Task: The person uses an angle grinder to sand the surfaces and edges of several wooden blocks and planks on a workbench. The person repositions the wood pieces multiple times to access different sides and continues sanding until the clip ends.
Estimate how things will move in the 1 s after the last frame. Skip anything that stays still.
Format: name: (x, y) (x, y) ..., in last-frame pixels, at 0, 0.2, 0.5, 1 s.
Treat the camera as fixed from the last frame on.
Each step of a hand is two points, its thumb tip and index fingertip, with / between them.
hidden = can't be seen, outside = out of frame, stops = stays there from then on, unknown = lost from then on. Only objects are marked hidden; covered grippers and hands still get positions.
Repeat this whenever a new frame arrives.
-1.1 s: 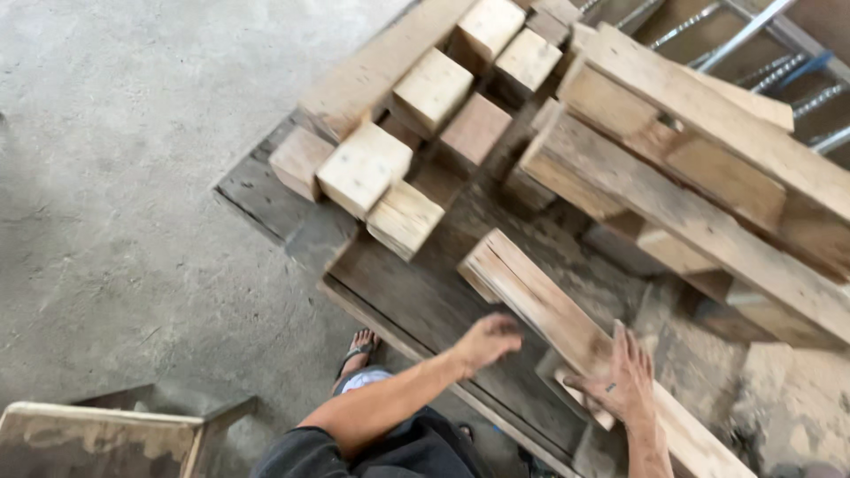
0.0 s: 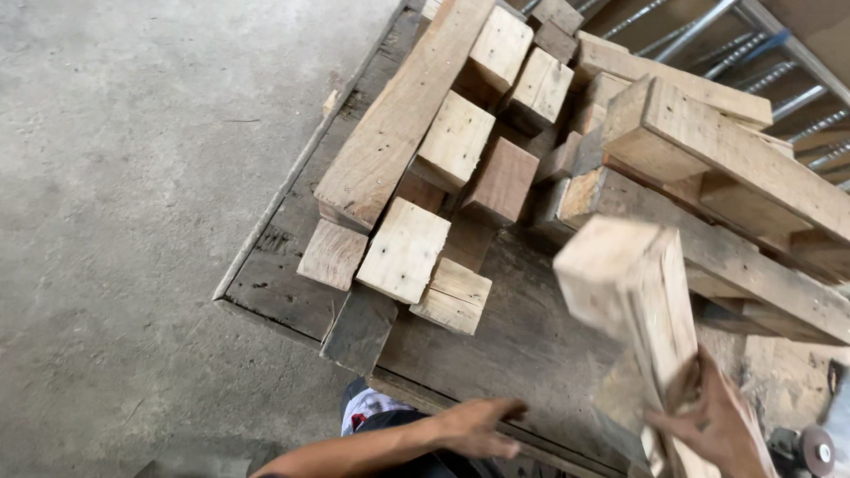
wooden pallet plank with attached blocks: (660, 365) (636, 320) (570, 227) (448, 135)
left hand: (515, 454)/(523, 401) (588, 449)/(562, 358) (556, 315)/(478, 254) (435, 174)/(422, 127)
right hand: (638, 408)/(699, 342) (608, 328)/(669, 278) (552, 190)/(589, 194) (448, 273)/(483, 227)

